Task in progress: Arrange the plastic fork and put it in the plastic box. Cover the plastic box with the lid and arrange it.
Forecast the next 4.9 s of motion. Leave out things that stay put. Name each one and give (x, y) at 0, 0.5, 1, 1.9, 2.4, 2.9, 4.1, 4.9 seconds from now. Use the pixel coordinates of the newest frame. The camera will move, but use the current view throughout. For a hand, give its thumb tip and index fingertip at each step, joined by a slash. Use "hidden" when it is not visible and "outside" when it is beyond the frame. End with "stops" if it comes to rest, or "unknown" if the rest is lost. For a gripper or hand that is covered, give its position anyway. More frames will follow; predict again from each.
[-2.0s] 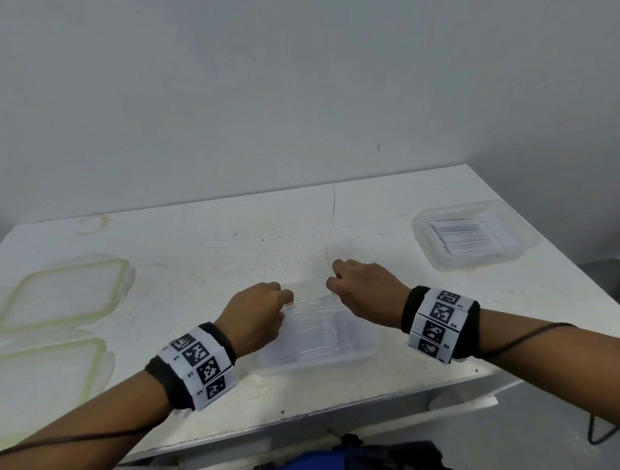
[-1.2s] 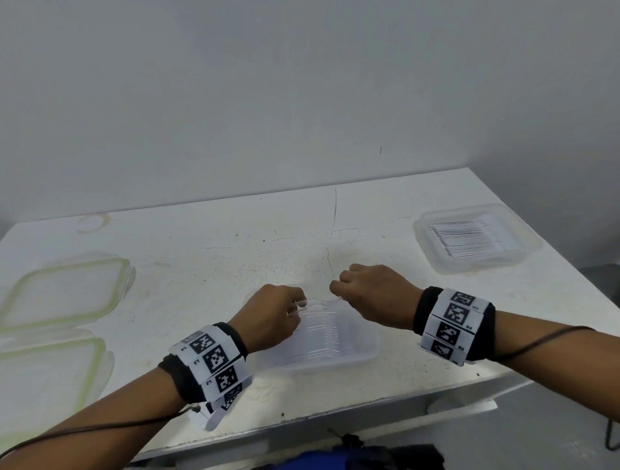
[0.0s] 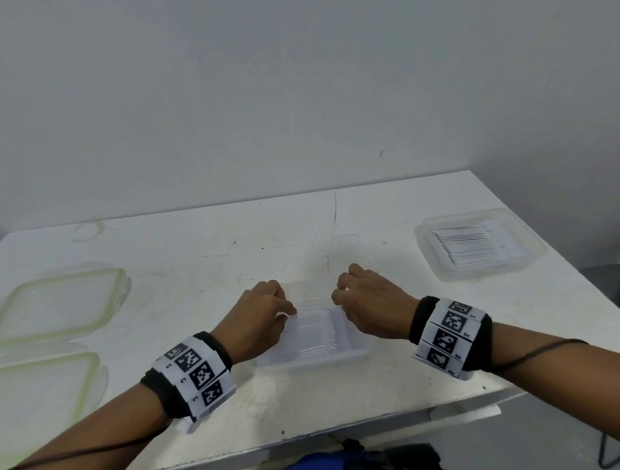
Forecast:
deep clear plastic box: (312, 332) (303, 297) (296, 301) stops
clear lid with green rim: (41, 407) (41, 407) (41, 407) (18, 416) (132, 251) (286, 259) (298, 294) (299, 294)
left hand: (286, 313)/(300, 308) (274, 283)/(284, 276) (174, 294)/(192, 288) outside (50, 257)/(56, 249) (222, 265)/(223, 264) (244, 299)/(236, 286) (248, 296)/(242, 310)
right hand: (348, 301)/(347, 304) (338, 272)/(323, 271) (219, 294)/(214, 299) (92, 390)/(94, 384) (216, 225)/(219, 239) (347, 251)/(354, 253) (348, 270)/(356, 276) (354, 270)/(360, 285)

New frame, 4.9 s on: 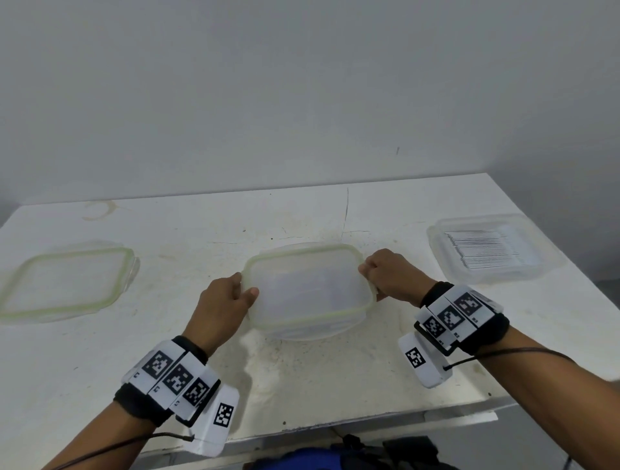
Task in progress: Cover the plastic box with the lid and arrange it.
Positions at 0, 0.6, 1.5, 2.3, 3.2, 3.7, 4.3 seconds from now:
left hand: (257, 285)/(250, 299) (257, 292)/(243, 286) (249, 271)/(254, 258) (249, 253)/(257, 255) (250, 258)/(274, 249) (277, 251)/(281, 253) (272, 276)/(243, 247)
right hand: (365, 267)/(371, 283) (359, 266)/(365, 276) (355, 254)/(350, 248) (354, 245)/(350, 248) (352, 243)/(350, 245) (344, 242)/(331, 249) (352, 265)/(364, 250)

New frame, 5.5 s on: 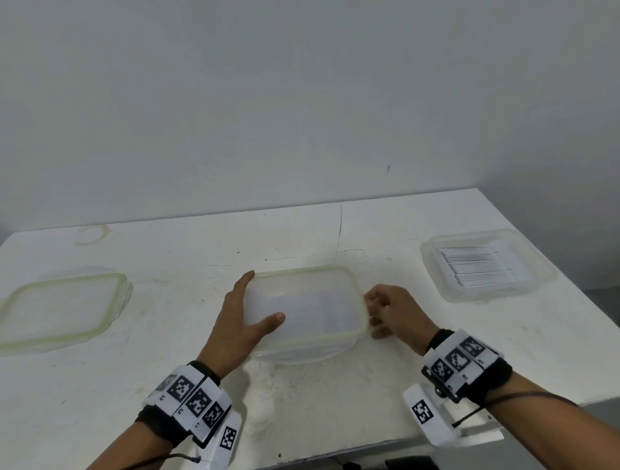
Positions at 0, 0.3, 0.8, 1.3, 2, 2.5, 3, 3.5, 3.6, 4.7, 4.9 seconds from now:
deep clear plastic box: (304, 318) (303, 317) (303, 317) (307, 318) (289, 279) (273, 222) stops
shallow clear box of white cutlery: (486, 266) (486, 266) (486, 266) (486, 266) (486, 266) (486, 266) (486, 266) (471, 267) (454, 269) (291, 300) (287, 300)
clear lid with green rim: (304, 308) (303, 308) (303, 307) (307, 309) (289, 272) (272, 214) stops
left hand: (283, 314)/(253, 268) (284, 313)/(253, 268) (282, 314)/(258, 271) (298, 362)/(267, 279) (277, 314)/(260, 254) (264, 246)/(248, 207) (354, 244)/(350, 217) (439, 275)/(415, 259) (433, 275)/(410, 262) (264, 295)/(252, 278) (250, 286)/(232, 271)
right hand: (366, 309)/(365, 312) (378, 304)/(367, 303) (348, 298)/(357, 311) (331, 348)/(348, 303) (310, 307)/(338, 271) (291, 240)/(324, 207) (437, 210)/(451, 213) (484, 236)/(502, 252) (471, 239)/(491, 250) (325, 270)/(341, 270) (322, 262)/(338, 259)

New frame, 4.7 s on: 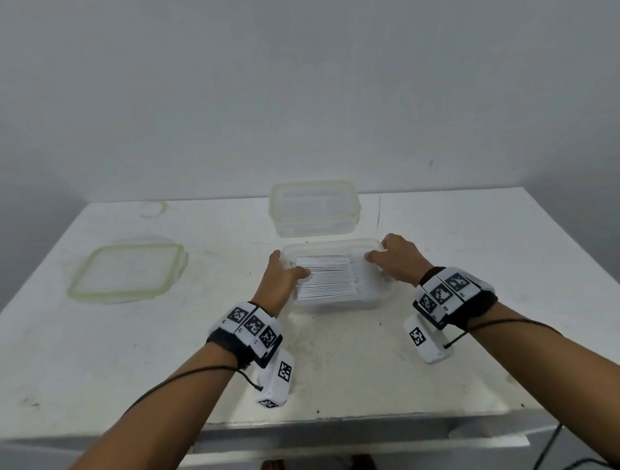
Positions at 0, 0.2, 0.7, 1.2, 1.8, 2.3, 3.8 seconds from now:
clear lid with green rim: (129, 270) (129, 270) (129, 270) (131, 273) (252, 197) (331, 265) (335, 274)
left hand: (311, 269)/(299, 254) (297, 261)/(279, 247) (104, 259)/(90, 247) (74, 272)/(67, 270) (187, 200)/(191, 200) (279, 265)/(275, 249) (288, 268)/(277, 261)
right hand: (366, 253)/(381, 255) (364, 246)/(379, 244) (199, 251)/(208, 252) (176, 264)/(178, 266) (313, 185)/(311, 198) (378, 254)/(389, 246) (377, 259)/(386, 257)

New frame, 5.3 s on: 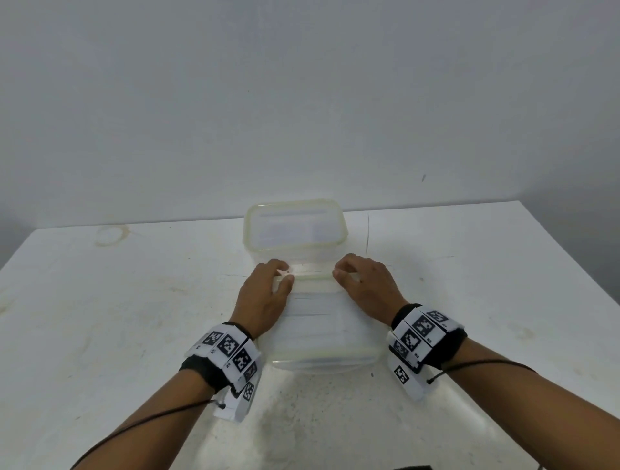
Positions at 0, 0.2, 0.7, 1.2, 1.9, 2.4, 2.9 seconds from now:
shallow clear box of white cutlery: (322, 326) (322, 326) (322, 326) (321, 326) (302, 313) stops
clear lid with green rim: (322, 318) (321, 320) (320, 320) (322, 318) (302, 308) stops
left hand: (289, 274)/(288, 269) (283, 286)/(279, 272) (312, 319)/(310, 278) (319, 364)/(318, 307) (305, 354)/(304, 297) (297, 339)/(297, 294) (292, 337)/(292, 294)
right hand: (336, 269)/(338, 273) (349, 279)/(348, 274) (326, 317)/(334, 275) (334, 363)/(340, 293) (323, 354)/(325, 282) (325, 319)/(325, 283) (328, 316)/(331, 281)

